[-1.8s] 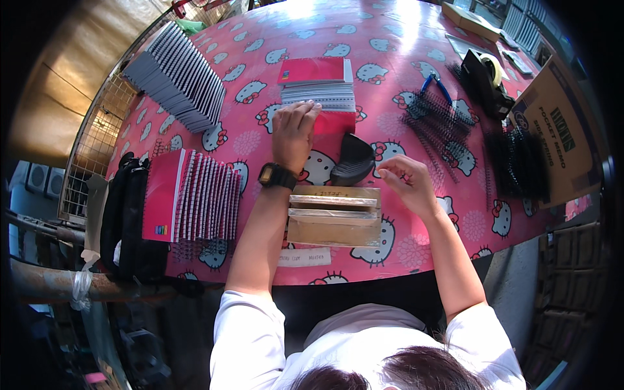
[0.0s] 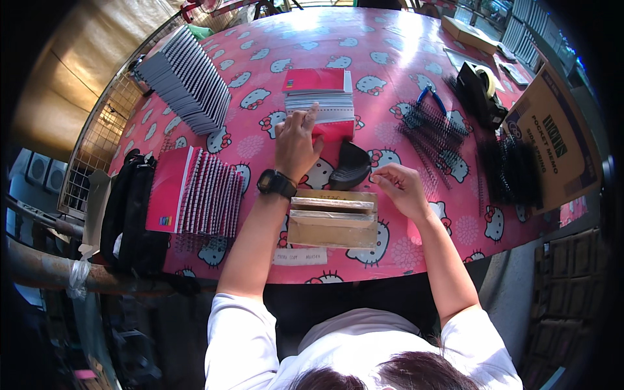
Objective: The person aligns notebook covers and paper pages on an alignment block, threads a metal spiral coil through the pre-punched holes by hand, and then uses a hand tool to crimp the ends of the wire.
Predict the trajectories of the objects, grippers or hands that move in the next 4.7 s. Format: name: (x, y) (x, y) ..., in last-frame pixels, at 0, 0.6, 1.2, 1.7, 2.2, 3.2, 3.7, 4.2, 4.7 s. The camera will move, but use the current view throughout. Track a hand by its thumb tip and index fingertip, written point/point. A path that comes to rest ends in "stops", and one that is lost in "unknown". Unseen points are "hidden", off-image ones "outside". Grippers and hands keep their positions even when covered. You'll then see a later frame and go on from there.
pink-covered notebook: (328, 128) (328, 128) (326, 134) (325, 130) (322, 128) (349, 203) (337, 216) (327, 225) (324, 225)
left hand: (321, 136)/(318, 108) (319, 144)/(316, 108) (316, 145)/(316, 110) (318, 140)/(316, 106) (311, 129)/(300, 91) (310, 214)/(302, 205) (301, 228)/(280, 187) (296, 212)/(288, 192) (285, 210)/(288, 194)
right hand: (375, 179)/(373, 176) (375, 179)/(373, 176) (345, 140)/(355, 116) (346, 140)/(353, 119) (341, 132)/(348, 119) (384, 212)/(389, 195) (387, 234)/(392, 181) (411, 171)/(420, 156) (414, 143)/(420, 142)

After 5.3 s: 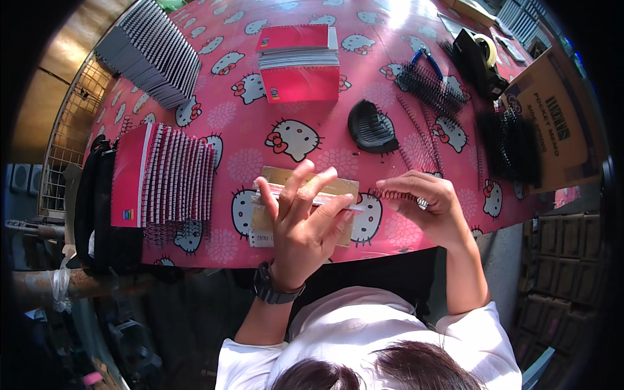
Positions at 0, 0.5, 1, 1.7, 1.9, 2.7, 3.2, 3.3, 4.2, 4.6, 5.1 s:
pink-covered notebook: (312, 200) (314, 196) (313, 195) (308, 190) (308, 190) (310, 190) (306, 194) (304, 192) (314, 192) (327, 197) (331, 205)
black curved hand tool: (371, 128) (371, 128) (371, 128) (380, 149) (382, 153) (355, 169) (349, 157) (345, 184) (328, 156) stops
black spiral coil: (400, 196) (394, 194) (392, 206) (393, 211) (398, 210) (391, 206) (363, 199) (362, 205) (332, 192) (353, 191) (259, 179)
left hand: (347, 212)/(348, 193) (351, 207)/(352, 193) (362, 215)/(364, 198) (366, 213)/(359, 196) (368, 216)/(361, 189) (309, 206)/(308, 179) (306, 202)/(247, 167) (305, 201)/(258, 165) (288, 196)/(270, 168) (321, 193)/(315, 182) (328, 198)/(326, 193)
right hand: (390, 205)/(380, 185) (387, 199)/(381, 186) (386, 208)/(371, 178) (375, 175)/(377, 126) (381, 180)/(380, 133) (377, 193)/(359, 170) (351, 169)/(350, 152) (384, 193)/(347, 179) (326, 162)/(326, 133) (331, 203)/(331, 181) (329, 208)/(341, 187)

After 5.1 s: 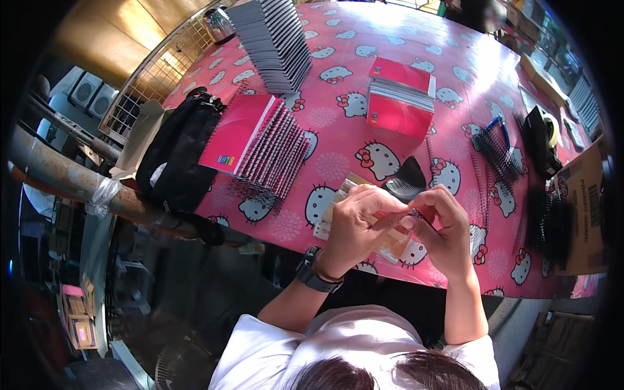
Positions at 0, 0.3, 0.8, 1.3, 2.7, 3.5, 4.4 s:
pink-covered notebook: (402, 219) (403, 217) (216, 137) (244, 129) stops
black spiral coil: (362, 185) (317, 162) (237, 126) (260, 134) stops
left hand: (400, 214)/(401, 208) (409, 213)/(405, 199) (246, 67)/(253, 77) (382, 134)/(395, 119) (387, 118)/(402, 104) (391, 118)/(401, 105) (389, 120)/(408, 104)
right hand: (401, 221)/(414, 208) (409, 216)/(417, 208) (437, 207)/(440, 178) (431, 194)/(438, 179) unknown

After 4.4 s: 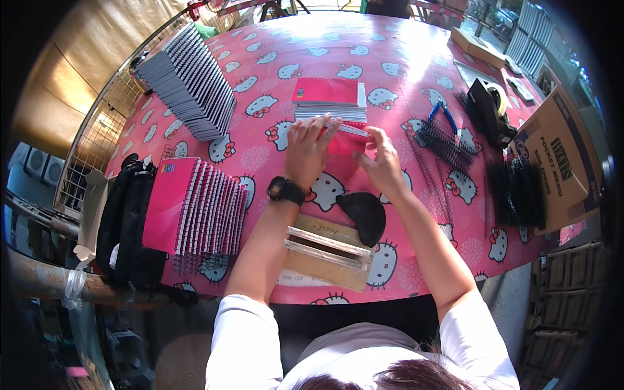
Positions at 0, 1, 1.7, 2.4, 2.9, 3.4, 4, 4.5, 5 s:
pink-covered notebook: (339, 138) (347, 250) (333, 247) (333, 247) (330, 242) (329, 245) (320, 241) stops
black curved hand tool: (365, 214) (365, 214) (365, 214) (365, 214) (365, 214) (365, 214) (365, 213) (381, 220) (382, 222)
black spiral coil: hidden hidden (420, 156) (428, 147) (409, 255) (397, 264) (402, 276) (411, 281) (413, 271)
left hand: (323, 141)/(338, 121) (314, 249)/(316, 235) (311, 236)/(294, 209) (331, 248)/(293, 210) (377, 255)/(377, 226) (383, 267)/(378, 236) (376, 269)/(373, 254) (368, 267)/(368, 256) (365, 265)/(366, 252)
right hand: (352, 156)/(361, 134) (383, 259)/(385, 249) (420, 162)/(420, 153) (421, 119)/(418, 111) (397, 261)/(393, 246) (392, 269)/(385, 239) (385, 246)/(364, 218) (391, 250)/(386, 213) (385, 245)/(381, 208)

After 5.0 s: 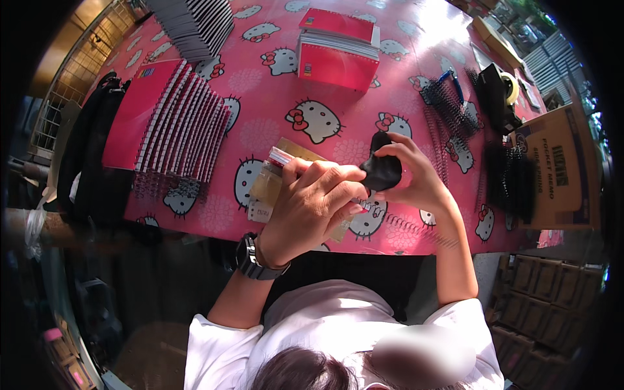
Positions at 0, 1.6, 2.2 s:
pink-covered notebook: (312, 175) (326, 183) (314, 174)
black curved hand tool: (381, 166) (373, 188) (386, 168)
black spiral coil: (409, 226) (399, 229) (397, 222)
left hand: (357, 211)/(361, 195) (329, 197)/(329, 178) (346, 203)/(353, 195)
right hand: (377, 194)/(379, 154) (400, 219)/(375, 185) (401, 190)/(381, 162)

